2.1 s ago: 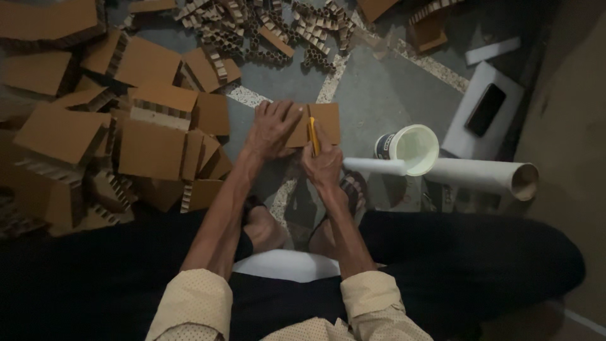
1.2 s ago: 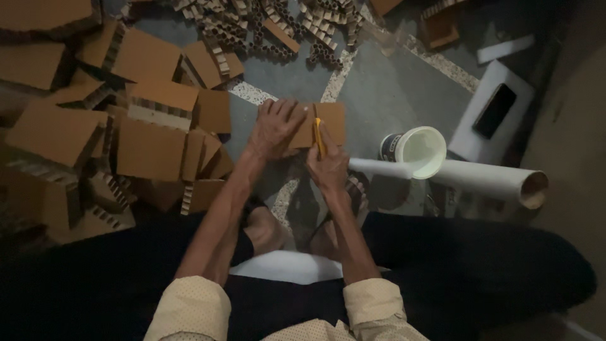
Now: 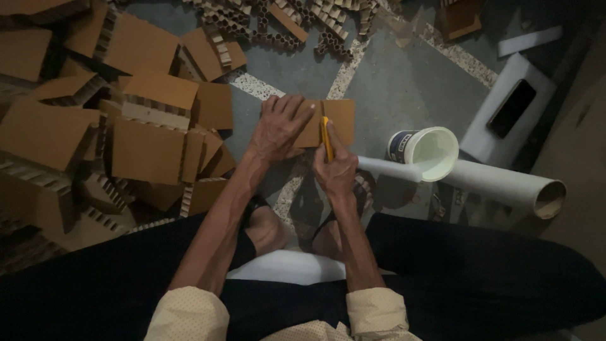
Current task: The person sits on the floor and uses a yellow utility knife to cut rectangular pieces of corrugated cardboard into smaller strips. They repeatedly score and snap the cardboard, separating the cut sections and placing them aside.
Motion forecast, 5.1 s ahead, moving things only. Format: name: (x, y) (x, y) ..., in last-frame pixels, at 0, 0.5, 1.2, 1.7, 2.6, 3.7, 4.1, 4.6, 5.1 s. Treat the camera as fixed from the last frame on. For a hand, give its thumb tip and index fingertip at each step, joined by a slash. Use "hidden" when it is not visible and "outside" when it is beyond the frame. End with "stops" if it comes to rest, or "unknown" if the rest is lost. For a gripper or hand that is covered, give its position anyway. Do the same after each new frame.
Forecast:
yellow utility knife: (327, 137) (328, 136) (328, 144) (327, 166) (334, 145) (327, 131) (320, 174) (348, 181) (372, 202)
brown honeycomb cardboard piece: (315, 123) (317, 124) (316, 127) (316, 125) (315, 126) (316, 128) (316, 127) (315, 125) (319, 165)
left hand: (298, 153)/(311, 108) (300, 155)/(310, 107) (306, 151)/(309, 108) (304, 151)/(309, 107) (301, 153)/(307, 109) (302, 153)/(310, 108) (301, 146)/(310, 108) (305, 155)/(308, 104) (330, 160)/(318, 135)
right hand: (324, 145)/(331, 120) (325, 144)/(333, 119) (328, 152)/(329, 127) (324, 176)/(328, 149) (329, 153)/(340, 127) (327, 143)/(331, 121) (317, 180)/(325, 157) (340, 186)/(349, 178) (373, 171)/(364, 180)

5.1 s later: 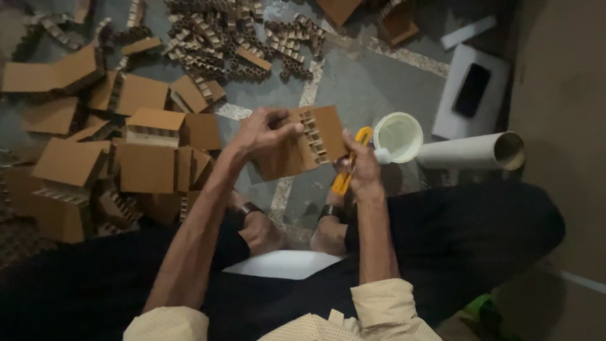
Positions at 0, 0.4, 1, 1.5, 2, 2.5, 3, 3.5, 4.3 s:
yellow utility knife: (351, 161) (333, 142) (369, 135) (334, 140) (324, 56) (335, 121) (290, 118) (290, 123) (301, 128)
brown honeycomb cardboard piece: (301, 142) (293, 152) (284, 163) (102, 103) stops
honeycomb cardboard strip: hidden (310, 138) (364, 125) (320, 141) (302, 44) hidden hidden hidden hidden
left hand: (302, 128)/(292, 114) (305, 125)/(294, 127) (278, 157)/(271, 137) (182, 157)/(160, 156) (264, 147)/(236, 123) (274, 142)/(269, 95) (273, 144)/(269, 98) (275, 141)/(270, 96) (281, 146)/(276, 97)
right hand: (345, 133)/(340, 144) (315, 139)/(319, 132) (378, 107)/(372, 110) (313, 140)/(322, 146) (295, 46)/(304, 50) (320, 124)/(332, 121) (289, 118)/(288, 102) (291, 129)/(288, 117) (299, 128)/(302, 110)

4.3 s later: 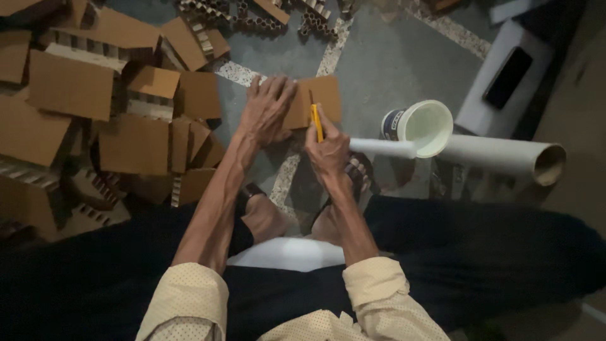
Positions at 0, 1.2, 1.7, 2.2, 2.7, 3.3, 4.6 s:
yellow utility knife: (317, 122) (313, 112) (308, 100) (309, 106) (313, 129) (314, 151) (312, 111)
left hand: (290, 136)/(292, 81) (289, 135)/(295, 90) (293, 137)/(295, 92) (291, 128)/(293, 89) (292, 133)/(293, 89) (295, 131)/(293, 89) (295, 125)/(296, 92)
right hand: (315, 123)/(321, 102) (312, 115)/(314, 94) (309, 104)/(310, 84) (311, 114)/(311, 93) (314, 134)/(314, 114) (314, 158)/(315, 136) (313, 117)/(309, 100)

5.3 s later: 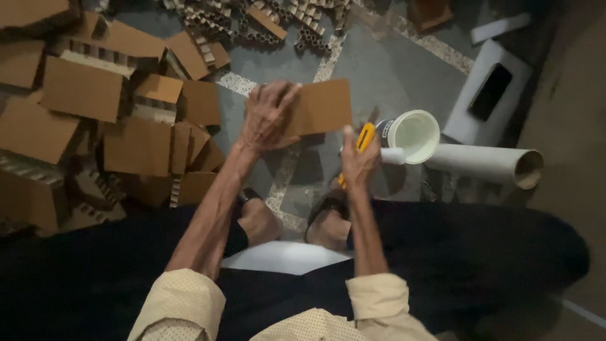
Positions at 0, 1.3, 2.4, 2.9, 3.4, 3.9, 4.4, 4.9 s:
yellow utility knife: (359, 149) (386, 142) (349, 119) (328, 123) (330, 121) (306, 111) (302, 107) (302, 147)
brown honeycomb cardboard piece: (305, 110) (332, 150) hidden (93, 93) stops
left hand: (298, 144)/(297, 89) (325, 139)/(321, 109) (162, 59)/(133, 50) (274, 117)/(259, 108) (277, 116)/(260, 104) (285, 138)/(278, 86) (282, 133)/(279, 89) (281, 131)/(276, 86)
right hand: (348, 128)/(362, 126) (401, 116)/(387, 121) (339, 115)/(343, 117) (315, 137)/(335, 108) (323, 134)/(334, 112) (306, 115)/(309, 96) (303, 109)/(302, 97) (301, 150)/(304, 133)

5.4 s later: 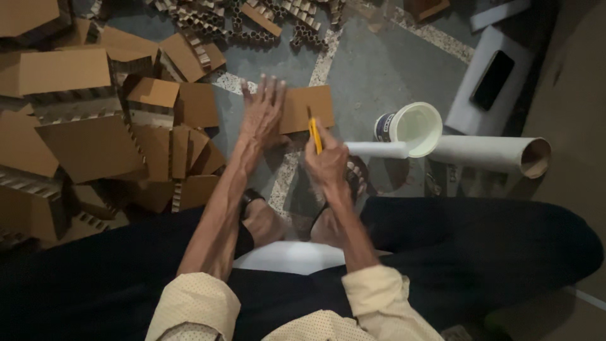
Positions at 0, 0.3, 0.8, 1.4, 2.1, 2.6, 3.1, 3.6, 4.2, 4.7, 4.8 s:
yellow utility knife: (315, 135) (309, 121) (309, 120) (307, 110) (308, 125) (310, 142) (313, 152) (316, 159) (307, 109) (304, 106) (305, 111)
left hand: (285, 146)/(280, 85) (286, 141)/(290, 95) stops
right hand: (313, 141)/(318, 121) (306, 122)/(309, 104) (308, 123)/(310, 104) (307, 115)/(306, 97) (307, 127)/(307, 110) (310, 145)/(310, 126) (312, 159)/(312, 138) (312, 161)/(316, 142) (306, 113)/(307, 95) (304, 109)/(303, 96) (305, 110)/(303, 101)

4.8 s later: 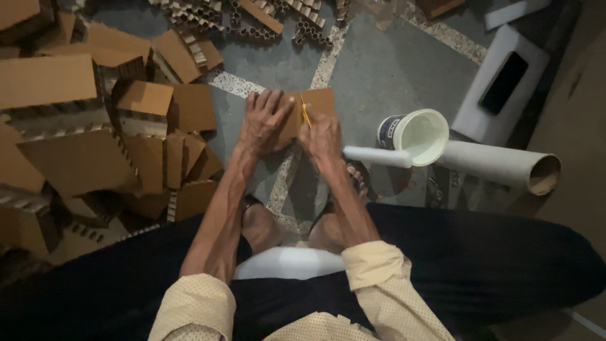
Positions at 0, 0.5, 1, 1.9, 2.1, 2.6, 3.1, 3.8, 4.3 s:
yellow utility knife: (307, 116) (308, 156) (327, 164) (349, 175) (378, 152) (367, 155) (400, 151) (339, 141) (350, 114)
brown honeycomb cardboard piece: (295, 115) (297, 115) (298, 115) (314, 146) (310, 143) (317, 167) (293, 142) (68, 136) (68, 136)
brown honeycomb cardboard piece: hidden hidden hidden (263, 131) (263, 131) (263, 131) (263, 131) (263, 131) (297, 122)
honeycomb cardboard strip: hidden hidden hidden hidden hidden (341, 136) (383, 147) hidden hidden
left hand: (287, 143)/(290, 100) (288, 142)/(292, 101) (283, 124)/(291, 93) (328, 131)/(318, 128) (332, 132)/(314, 128) (334, 156)/(329, 133) (293, 141)/(298, 102) outside (278, 140)/(257, 96)
right hand: (307, 115)/(305, 105) (306, 159)/(309, 141) (325, 167)/(334, 159) (352, 139)/(345, 149) (361, 139)/(358, 134) (345, 143)/(346, 143) (389, 131)/(385, 136) (333, 167)/(338, 160) (328, 119)/(346, 118)

